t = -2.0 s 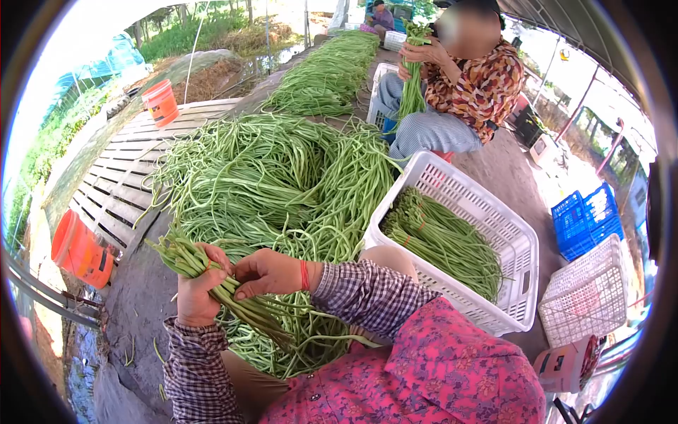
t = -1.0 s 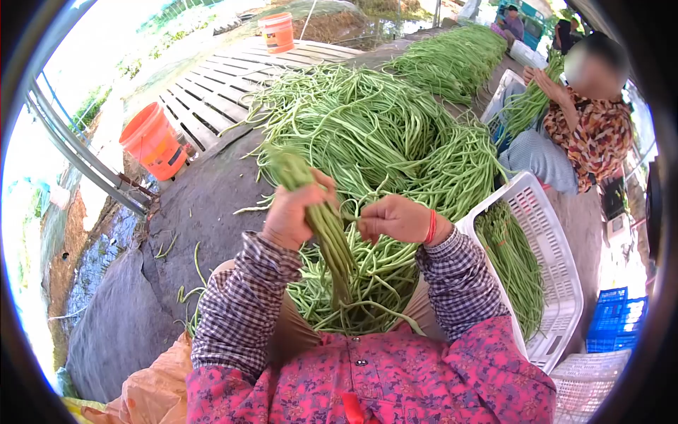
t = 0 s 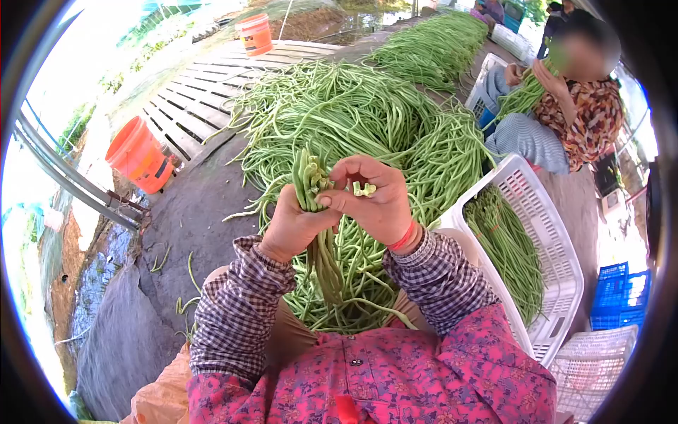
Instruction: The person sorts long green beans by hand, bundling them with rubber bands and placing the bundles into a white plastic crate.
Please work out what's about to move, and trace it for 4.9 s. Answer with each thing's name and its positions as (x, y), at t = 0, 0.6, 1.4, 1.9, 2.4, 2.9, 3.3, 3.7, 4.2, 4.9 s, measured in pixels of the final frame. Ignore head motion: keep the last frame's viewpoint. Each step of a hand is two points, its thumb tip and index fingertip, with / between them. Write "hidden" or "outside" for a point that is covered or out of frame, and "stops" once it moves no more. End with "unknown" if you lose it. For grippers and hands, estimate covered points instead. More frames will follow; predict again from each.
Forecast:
bundle of long green beans with red rubber band: (316, 217) (305, 215) (309, 226) (307, 219) (305, 218) (290, 217) (254, 214) (287, 220) (316, 216) (306, 213)
small snapped-off bean pieces: (363, 190) (367, 179) (366, 193) (368, 189) (363, 196) (345, 221) (422, 186) (369, 184) (390, 178) (399, 152)
left hand: (339, 210)/(341, 198) (323, 206)/(317, 202) (321, 210)/(324, 194) (329, 215)/(330, 198) (325, 215)/(325, 198) (302, 202)/(294, 189) (263, 188)/(259, 177) (305, 220)/(305, 200) (340, 221)/(335, 205) (337, 198)/(322, 182)
right hand: (327, 195)/(334, 179) (339, 194)/(339, 206) (337, 206)/(342, 191) (331, 204)/(337, 190) (333, 209)/(339, 193) (327, 225)/(328, 227) (386, 199)/(380, 216) (337, 190)/(329, 182) (344, 179)/(347, 156) (354, 161)/(351, 157)

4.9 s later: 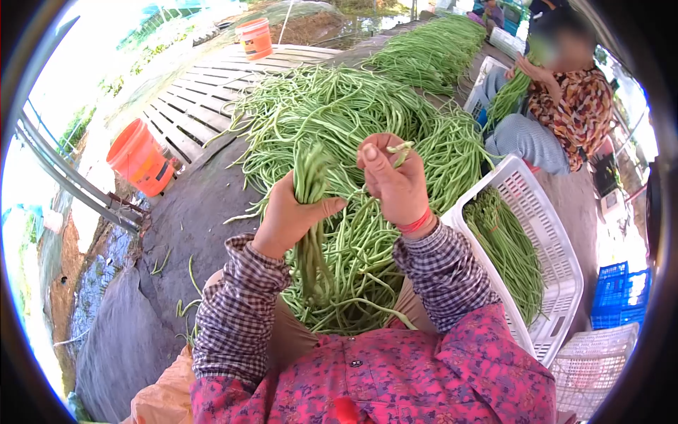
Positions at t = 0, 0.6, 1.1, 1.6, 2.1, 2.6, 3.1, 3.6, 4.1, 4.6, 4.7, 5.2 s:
bundle of long green beans with red rubber band: (310, 212) (296, 208) (288, 203) (290, 205) (286, 200) (275, 195) (285, 199) (289, 199) (294, 212) (288, 208) (288, 205) (292, 217)
small snapped-off bean pieces: (400, 152) (343, 186) (354, 194) (366, 173) (351, 189) (329, 217) (337, 181) (330, 198) (331, 199) (327, 199) (327, 200) (330, 215)
left hand: (341, 196)/(325, 181) (294, 198)/(301, 170) (280, 202)/(295, 163) (276, 202)/(295, 165) (270, 195)/(285, 164) (248, 170)/(252, 155) (268, 192)/(259, 158) (276, 191)/(266, 151) (315, 217)/(297, 178) (282, 183)/(276, 162) (279, 184)/(272, 161) (284, 208)/(278, 165)
right hand: (358, 160)/(354, 157) (321, 215)/(307, 202) (323, 207)/(323, 194) (334, 187)/(333, 198) (326, 211)/(325, 207) (315, 234)/(314, 209) (323, 200)/(325, 179) (316, 213)/(311, 202) (316, 213)/(302, 210) (311, 211)/(309, 219) (312, 212)/(315, 220) (317, 230)/(309, 233)

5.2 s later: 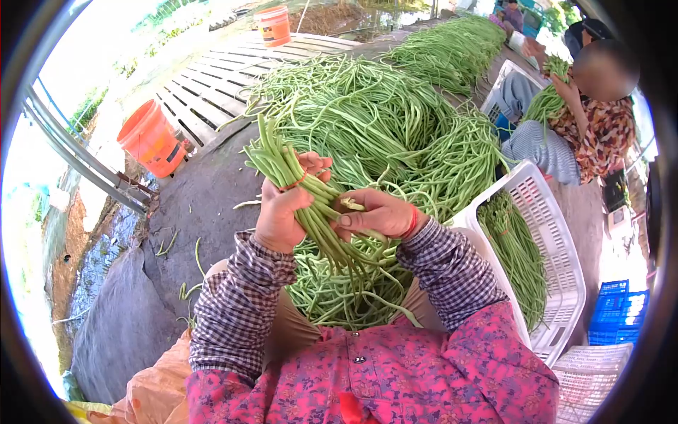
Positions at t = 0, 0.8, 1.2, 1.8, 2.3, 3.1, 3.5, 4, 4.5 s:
bundle of long green beans with red rubber band: (312, 205) (321, 205) (234, 194) (199, 196) (297, 190) (308, 195) (311, 192) (315, 192) (314, 183)
small snapped-off bean pieces: (351, 205) (357, 200) (428, 145) (400, 155) (376, 164) (341, 191) (347, 194) (357, 204) (360, 183)
single pale long green bean: hidden hidden (393, 194) (428, 159) (371, 189) (349, 190) (349, 196) (361, 202) (363, 186)
left hand: (305, 195)/(301, 150) (308, 194)/(318, 159) (208, 162)/(202, 154) (185, 171)/(178, 164) (291, 171)/(300, 156) (316, 172)/(310, 161) (308, 170)/(313, 164) (307, 170)/(315, 159) (300, 158)/(314, 150)
right hand: (338, 219)/(327, 222) (347, 223)/(320, 201) (422, 142)/(405, 161) (486, 123)/(471, 122) (361, 159)/(358, 160) (324, 194)/(331, 182) (327, 206)/(317, 197) (342, 221)/(326, 205) (334, 191)/(332, 182)

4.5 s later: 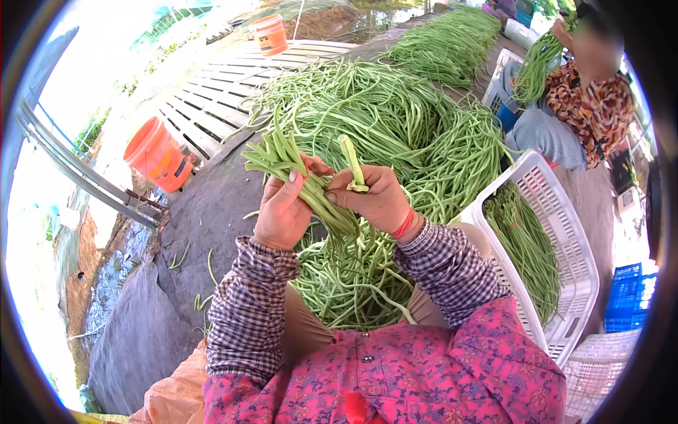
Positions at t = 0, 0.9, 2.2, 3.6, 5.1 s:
bundle of long green beans with red rubber band: (312, 191) (317, 204) (294, 177) (304, 218) (239, 216)
small snapped-off bean pieces: (358, 188) (356, 198) (345, 190) (347, 206) hidden
single pale long green bean: (361, 191) (360, 195) (348, 189) (352, 211) (424, 212)
left hand: (296, 168)/(309, 159) (322, 182)/(323, 164) (286, 158)/(284, 137) (307, 194)/(305, 163) (220, 173)/(214, 165)
right hand: (333, 198)/(330, 189) (342, 208)/(335, 189) (317, 202)/(320, 188) (326, 216)/(316, 205) (382, 177)/(380, 186)

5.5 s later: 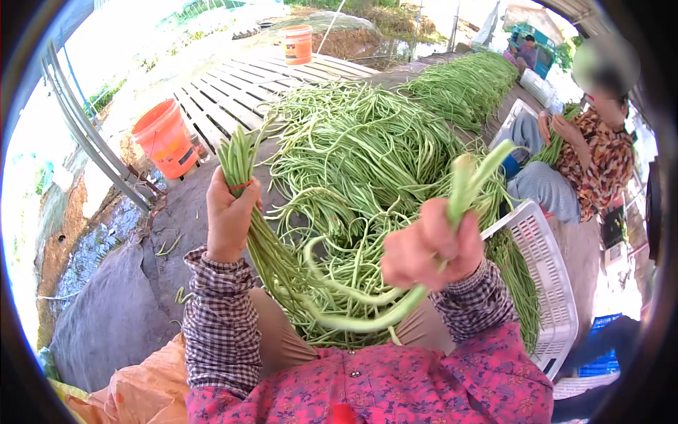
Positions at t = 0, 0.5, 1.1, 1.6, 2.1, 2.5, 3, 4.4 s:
bundle of long green beans with red rubber band: (254, 228) (219, 220) (270, 213) (327, 232) (339, 228) (360, 243) stops
single pale long green bean: (408, 304) (310, 181) hidden hidden hidden hidden hidden hidden
single pale long green bean: (383, 298) (333, 177) hidden hidden hidden hidden hidden hidden
left hand: (258, 181)/(251, 167) (221, 190)/(212, 175) (275, 185)/(274, 176) (273, 168)/(306, 165) (348, 221)/(354, 208) (373, 212)/(378, 201) (372, 204)/(384, 195) (378, 228)/(399, 201)
right hand: (454, 225)/(426, 256) (309, 95)/(317, 111) (281, 256)/(264, 227) (324, 286)/(325, 282) (367, 223)/(371, 204) (370, 233)/(375, 221) (370, 239)/(372, 228) (376, 241)/(369, 217)

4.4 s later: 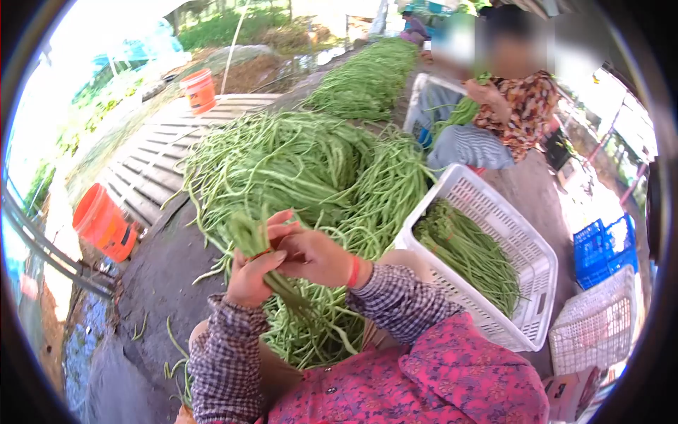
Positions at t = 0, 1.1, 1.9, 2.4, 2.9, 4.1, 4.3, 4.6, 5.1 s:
bundle of long green beans with red rubber band: (270, 273) (270, 265) (273, 267) (268, 257) (275, 261) (283, 252) (283, 249) (278, 250) (274, 252)
left hand: (277, 260)/(289, 228) (265, 234)/(267, 231) (277, 249)/(273, 237) (280, 241)/(278, 235) (278, 239)/(290, 238) (272, 237)/(276, 211) (270, 236)/(276, 213) (271, 234)/(271, 218) (275, 238)/(272, 221)
right hand: (283, 270)/(267, 252) (286, 255)/(284, 244) (290, 267)/(283, 255) (300, 234)/(301, 233) (312, 223)/(314, 214) (299, 229)/(293, 239) (302, 229)/(300, 230) (300, 242)/(300, 235) (287, 259)/(298, 250)

